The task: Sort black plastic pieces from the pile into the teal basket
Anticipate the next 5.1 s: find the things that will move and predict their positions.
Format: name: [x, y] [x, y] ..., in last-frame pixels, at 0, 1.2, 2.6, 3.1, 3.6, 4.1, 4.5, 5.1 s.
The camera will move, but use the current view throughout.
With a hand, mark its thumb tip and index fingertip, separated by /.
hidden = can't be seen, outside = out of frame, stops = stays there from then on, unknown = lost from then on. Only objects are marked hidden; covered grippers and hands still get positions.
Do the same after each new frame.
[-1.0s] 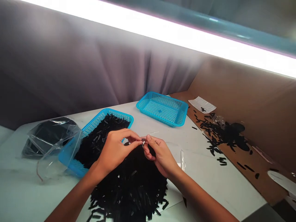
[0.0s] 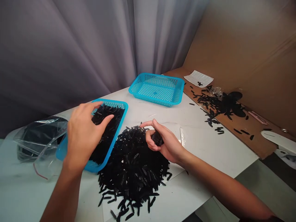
handful of black plastic pieces: [157, 138] [157, 131] [154, 130] [157, 129] [156, 130] [158, 127] [158, 127] hidden
left hand: [115, 115]/[111, 107] [141, 129]/[141, 128] [143, 127]/[142, 127] [144, 125]/[145, 126] [143, 124]/[141, 124] [142, 126]/[141, 116] [145, 127]/[142, 120] [144, 127]/[137, 119]
right hand: [150, 120]/[141, 128] [142, 127]/[144, 129] [143, 128]/[143, 126] [145, 127]/[146, 127] [143, 128]/[144, 128] [145, 125]/[146, 124] [145, 125]/[146, 126] [146, 123]/[143, 125]

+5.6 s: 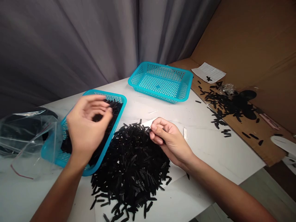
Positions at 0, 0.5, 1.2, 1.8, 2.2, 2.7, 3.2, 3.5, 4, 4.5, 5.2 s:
handful of black plastic pieces: hidden hidden hidden [156, 139] [157, 144] [156, 143] [159, 134] [162, 134] [162, 133] [160, 138] [158, 142]
left hand: [114, 108]/[107, 97] [143, 134]/[145, 133] [141, 129]/[138, 119] [146, 139]/[149, 133] [137, 132]/[147, 129] [137, 128]/[137, 116] [140, 130]/[139, 115] [140, 130]/[140, 118] [141, 128]/[141, 121] [115, 112]/[112, 96] [140, 130]/[145, 128]
right hand: [149, 124]/[154, 130] [147, 127]/[146, 132] [146, 130]/[144, 131] [149, 132]/[141, 121] [151, 142]/[138, 122] [146, 135]/[139, 127] [143, 131]/[141, 131] [144, 130]/[143, 130] [148, 126]/[145, 135] [152, 120]/[144, 126] [143, 130]/[140, 127]

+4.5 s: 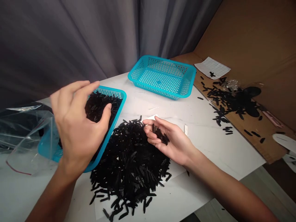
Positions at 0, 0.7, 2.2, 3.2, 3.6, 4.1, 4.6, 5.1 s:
handful of black plastic pieces: [160, 134] [159, 140] [168, 129] [166, 132] [164, 134] [167, 134] stops
black plastic piece: hidden [142, 126] [148, 125] [86, 94] [134, 122] [128, 117] [136, 125] [137, 127]
left hand: [113, 107]/[110, 90] [140, 126]/[146, 124] [145, 127]/[145, 124] [97, 98]/[94, 94] [140, 124]/[139, 124] [136, 122]/[134, 121] [139, 130]/[140, 130] [141, 132]/[142, 133]
right hand: [152, 116]/[144, 123] [144, 127]/[140, 124] [151, 120]/[153, 132] [148, 121]/[140, 129] [144, 131]/[142, 127] [146, 130]/[145, 130] [149, 127]/[149, 135] [148, 128]/[149, 138]

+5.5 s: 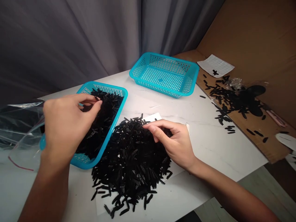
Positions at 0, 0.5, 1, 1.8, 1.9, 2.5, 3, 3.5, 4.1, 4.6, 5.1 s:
handful of black plastic pieces: [166, 132] [161, 139] [170, 128] [170, 128] [170, 129] [170, 128] [162, 139] [159, 139] [160, 140] [166, 127] [169, 127]
black plastic piece: [143, 132] [138, 135] [146, 128] [149, 128] [149, 128] [149, 128] hidden hidden hidden hidden hidden
left hand: [103, 101]/[100, 101] [135, 133]/[135, 137] [141, 130]/[143, 130] [143, 129]/[146, 129] [143, 130]/[146, 129] [137, 128]/[143, 127] [155, 141]/[159, 131] [145, 129]/[148, 125] [141, 125]/[143, 126] [142, 123]/[142, 122] [144, 124]/[146, 125]
right hand: [147, 125]/[142, 129] [141, 137]/[139, 135] [148, 125]/[150, 127] [150, 122]/[153, 131] [150, 122]/[154, 132] [153, 121]/[152, 127] [158, 113]/[143, 116] [150, 118]/[140, 120] [144, 126]/[138, 123] [149, 123]/[147, 123] [151, 120]/[151, 125]

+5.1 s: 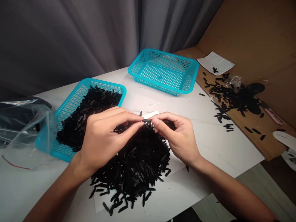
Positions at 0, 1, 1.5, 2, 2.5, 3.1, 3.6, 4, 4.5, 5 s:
handful of black plastic pieces: [168, 125] [163, 129] [155, 139] [163, 127] [170, 125] [167, 128] [164, 130] [165, 130] [163, 131] [161, 132]
black plastic piece: hidden hidden [145, 127] [145, 124] [146, 119] [135, 111] hidden hidden hidden hidden
left hand: [142, 122]/[144, 122] [113, 102]/[112, 96] [142, 126]/[145, 126] [143, 125]/[145, 123] [137, 122]/[141, 117] [123, 111]/[127, 110] [142, 126]/[149, 123] [140, 125]/[144, 119] [142, 128]/[147, 129] [116, 103]/[112, 91]
right hand: [150, 118]/[149, 123] [158, 108]/[148, 115] [148, 115]/[137, 126] [144, 124]/[144, 123] [151, 118]/[151, 123] [150, 117]/[148, 125] [142, 128]/[141, 126] [145, 125]/[146, 125] [148, 122]/[151, 130] [155, 111]/[150, 117]

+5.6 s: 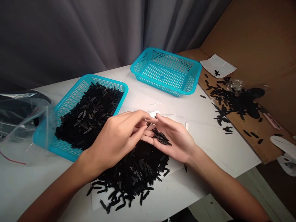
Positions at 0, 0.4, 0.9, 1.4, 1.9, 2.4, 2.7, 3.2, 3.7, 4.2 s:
handful of black plastic pieces: [160, 137] [160, 137] [166, 126] [172, 125] [168, 134] [162, 138] [160, 138] [164, 130] [173, 129] [176, 128]
black plastic piece: hidden hidden [145, 121] [149, 118] [145, 112] hidden hidden hidden hidden hidden
black plastic piece: hidden hidden hidden hidden hidden hidden [145, 116] [144, 115] [136, 112] [142, 114]
black plastic piece: hidden hidden hidden hidden hidden hidden hidden [146, 123] [150, 118] [152, 119]
left hand: [144, 125]/[151, 121] [147, 126]/[154, 121] [142, 121]/[150, 107] [144, 120]/[145, 119] [134, 111]/[136, 111] [155, 138]/[160, 137] [144, 119]/[146, 118] [149, 119]/[144, 116] [140, 115]/[137, 113] [144, 119]/[147, 112]
right hand: [153, 112]/[140, 121] [152, 112]/[140, 120] [147, 120]/[148, 123] [154, 117]/[155, 119] [158, 111]/[155, 120] [159, 106]/[142, 114] [145, 122]/[141, 122] [144, 124]/[148, 124] [152, 120]/[154, 121] [156, 117]/[156, 121]

